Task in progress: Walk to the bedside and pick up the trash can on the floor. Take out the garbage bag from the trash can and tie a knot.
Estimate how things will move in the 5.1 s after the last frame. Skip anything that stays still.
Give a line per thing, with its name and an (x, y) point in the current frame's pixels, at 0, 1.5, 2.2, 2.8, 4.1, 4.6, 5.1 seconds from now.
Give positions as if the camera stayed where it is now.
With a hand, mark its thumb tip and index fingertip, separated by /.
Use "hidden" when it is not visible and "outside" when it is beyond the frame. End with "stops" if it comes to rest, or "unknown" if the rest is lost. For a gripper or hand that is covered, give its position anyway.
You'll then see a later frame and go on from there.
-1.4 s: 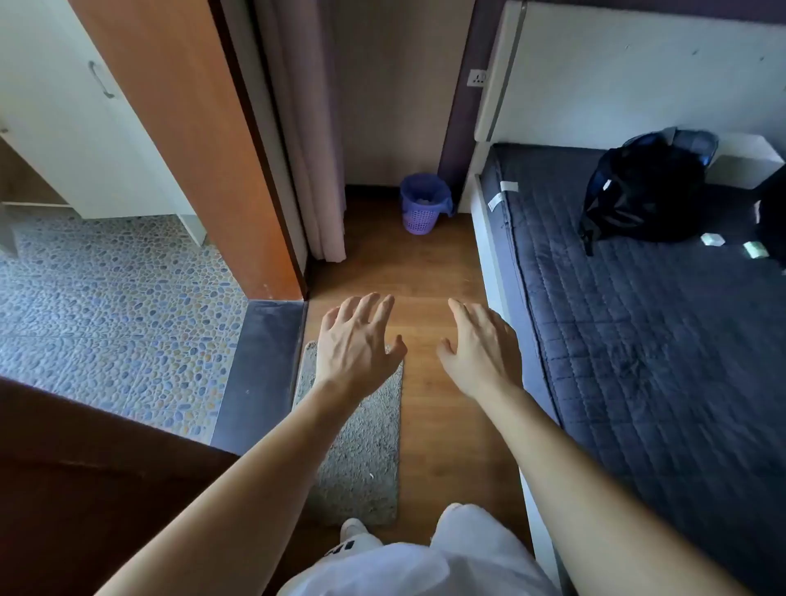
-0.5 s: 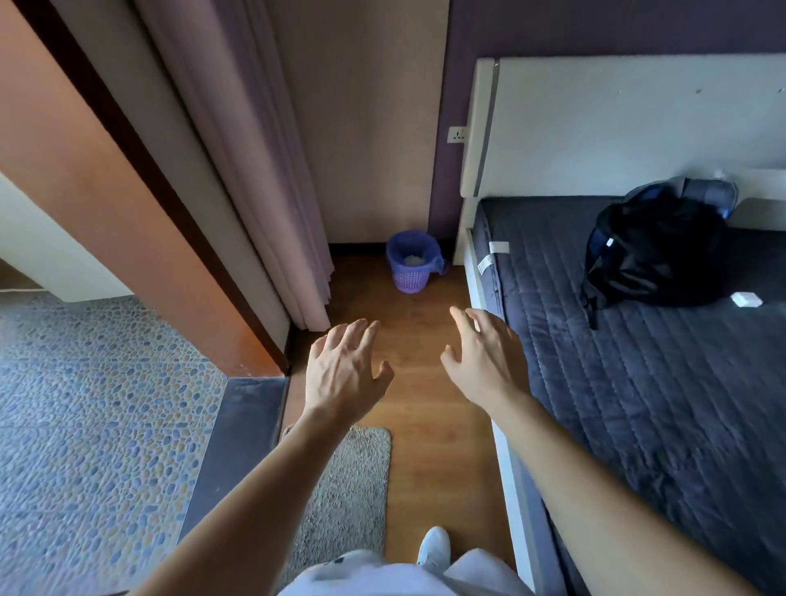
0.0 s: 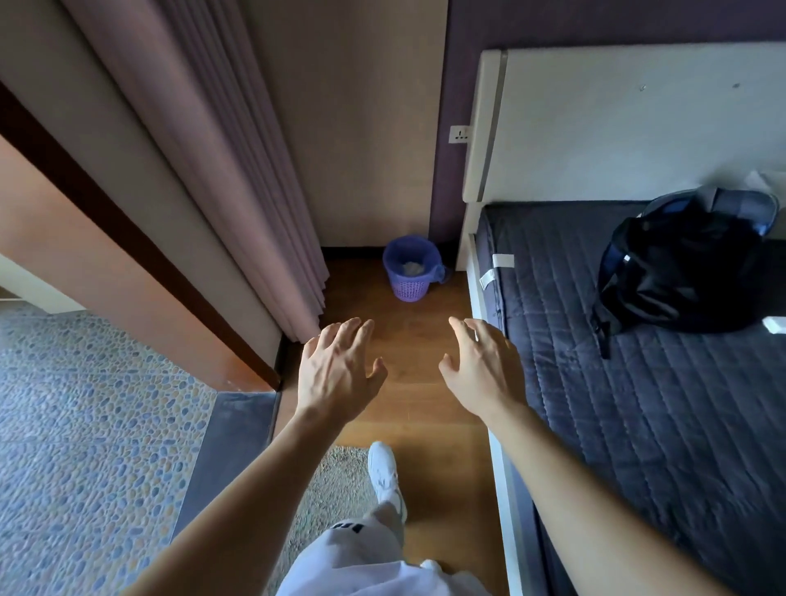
left hand: (380, 365)/(367, 329) (380, 146)/(373, 134) (376, 134)/(370, 126) (384, 178)/(381, 172) (387, 258)/(386, 260) (397, 256)/(395, 257) (382, 256)/(384, 265)
right hand: (449, 362)/(454, 327) (428, 150)/(431, 134) (420, 141)/(426, 129) (424, 199)/(428, 184) (434, 258)/(440, 264) (424, 252)/(427, 256) (445, 251)/(453, 251)

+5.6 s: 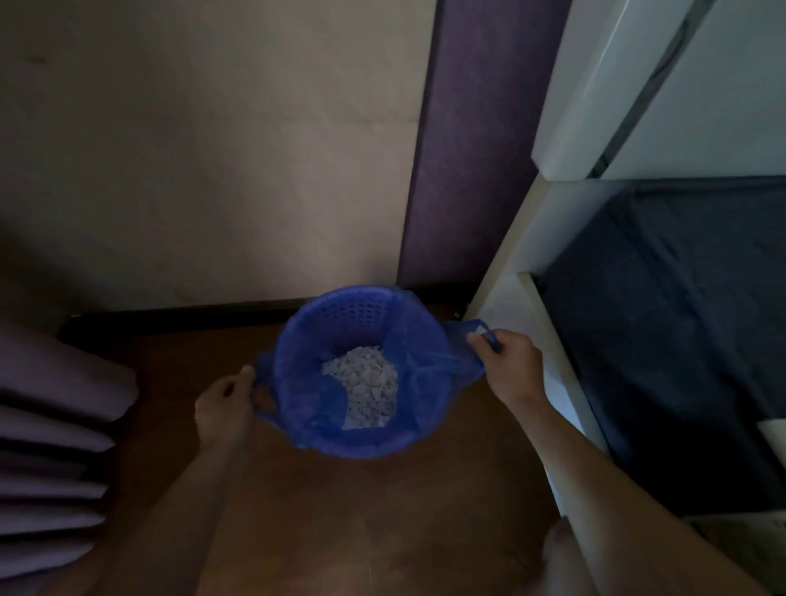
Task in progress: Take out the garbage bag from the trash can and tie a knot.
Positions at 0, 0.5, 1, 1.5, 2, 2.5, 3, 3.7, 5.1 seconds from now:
blue plastic garbage bag: (366, 375) (359, 374) (348, 380) (335, 382) (347, 377) (351, 374) (343, 379) (342, 364) (350, 352)
purple plastic trash can: (364, 371) (364, 371) (364, 371) (364, 371) (354, 377) (358, 380) (349, 414) (346, 371) (346, 371)
left hand: (250, 370)/(260, 385) (248, 353)/(254, 379) (289, 386)/(287, 389) (284, 412)/(274, 406) (275, 344)/(278, 358) (254, 318)/(248, 343) (292, 282)/(299, 303) (281, 287)/(264, 312) (291, 293)/(300, 309)
right hand: (472, 338)/(489, 365) (451, 298)/(446, 323) (412, 342)/(424, 356) (373, 398)/(374, 363) (409, 330)/(420, 350) (420, 294)/(436, 313) (397, 271)/(388, 288) (401, 277)/(410, 288) (466, 305)/(444, 270)

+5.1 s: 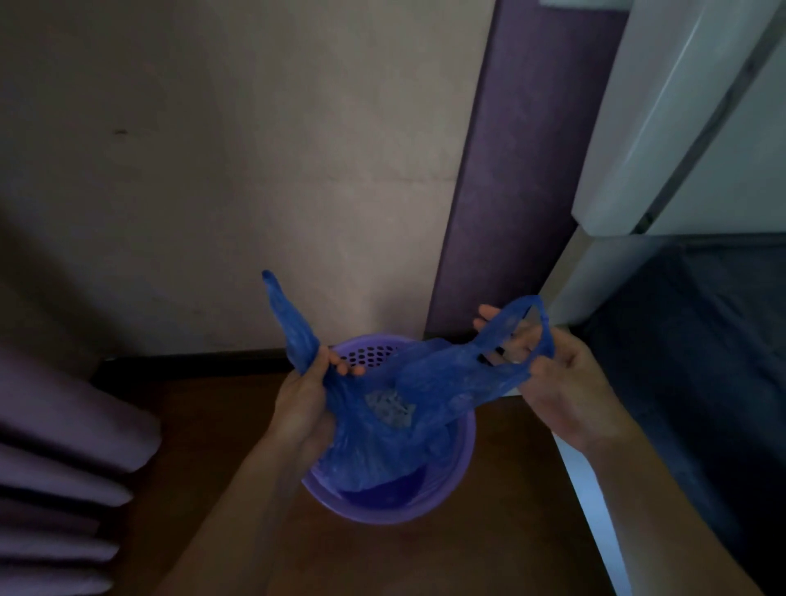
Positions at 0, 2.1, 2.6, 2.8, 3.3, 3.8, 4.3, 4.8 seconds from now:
blue plastic garbage bag: (393, 412) (390, 428) (383, 455) (380, 455) (399, 425) (389, 439) (384, 439) (375, 428)
left hand: (329, 345)/(338, 362) (388, 403)/(395, 345) (397, 405)/(407, 378) (389, 415)/(401, 389) (406, 400)/(411, 371) (380, 395)/(398, 368) (387, 387)/(389, 395) (388, 391)/(395, 381)
right hand: (521, 366)/(490, 326) (425, 372)/(412, 356) (382, 395)/(383, 361) (377, 423)/(407, 410) (416, 334)/(413, 354) (393, 373)/(381, 374) (397, 399)/(391, 378) (400, 388)/(402, 362)

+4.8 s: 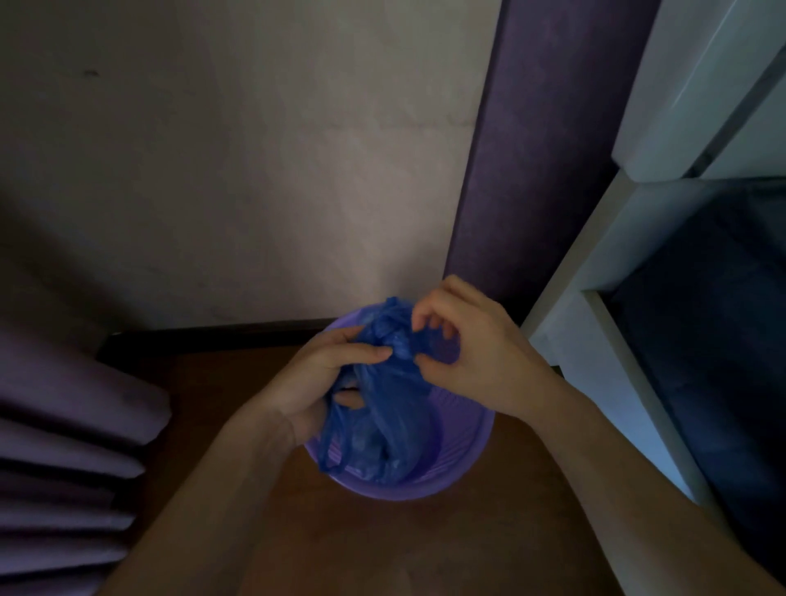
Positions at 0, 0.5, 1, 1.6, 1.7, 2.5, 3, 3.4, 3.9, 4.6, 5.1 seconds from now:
blue plastic garbage bag: (387, 399) (390, 406) (392, 398) (396, 399) (397, 400) (382, 404) (388, 410) (389, 359) hidden hidden hidden
left hand: (401, 360)/(409, 349) (392, 321)/(397, 345) (373, 380)/(364, 362) (318, 370)/(309, 377) (318, 364)/(309, 380) (237, 346)/(227, 361) (306, 319)/(311, 344) (340, 254)/(346, 286) unknown
right hand: (414, 356)/(416, 328) (392, 341)/(425, 370) (481, 273)/(489, 312) (502, 273)/(494, 296) (504, 274)/(501, 297) (522, 319)/(526, 336) (472, 290)/(464, 316) (445, 252)/(443, 280) unknown

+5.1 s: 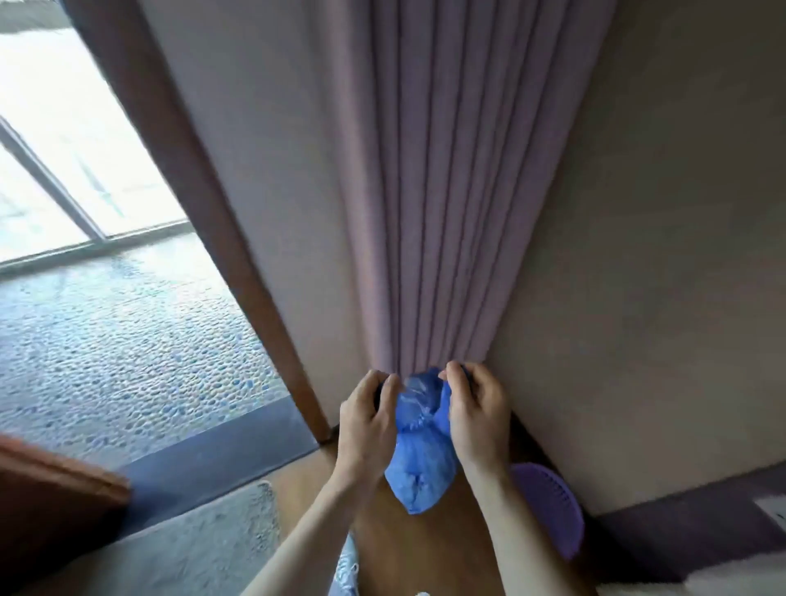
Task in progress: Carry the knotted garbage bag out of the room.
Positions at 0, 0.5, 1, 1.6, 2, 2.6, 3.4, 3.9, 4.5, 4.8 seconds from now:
blue plastic garbage bag: (420, 449) outside outside hidden hidden hidden hidden hidden hidden hidden
left hand: (391, 380)/(393, 405) outside outside unknown
right hand: (453, 368)/(442, 382) (104, 506)/(108, 538) outside unknown

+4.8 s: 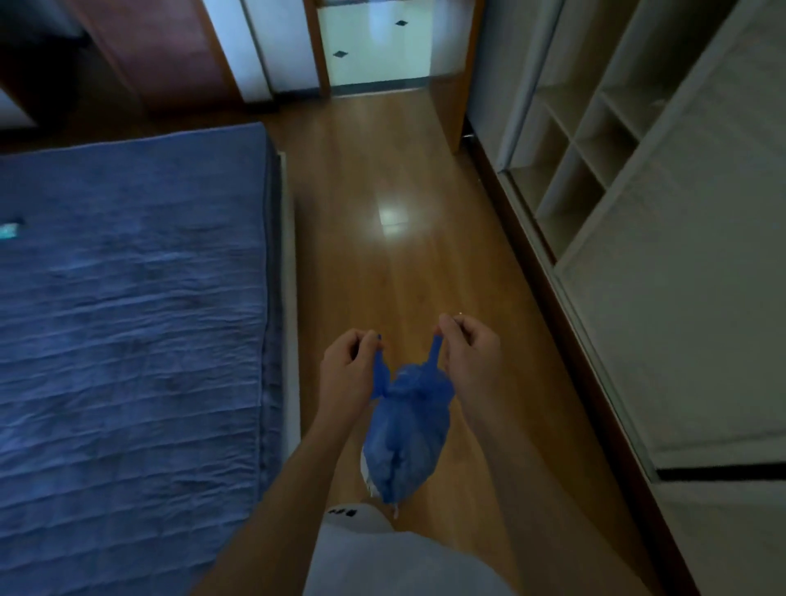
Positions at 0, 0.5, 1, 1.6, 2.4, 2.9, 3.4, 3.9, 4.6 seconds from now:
blue plastic garbage bag: (407, 430) (349, 219) (379, 156) (374, 76) (315, 10) outside outside outside outside
left hand: (372, 334)/(382, 356) (327, 195)/(333, 211) (352, 110)/(360, 120) (349, 48)/(355, 59) (299, 1)/(303, 8) outside outside outside outside
right hand: (443, 317)/(433, 338) (381, 179)/(373, 193) (397, 98)/(394, 116) (387, 49)/(385, 55) outside/(332, 3) outside outside outside outside

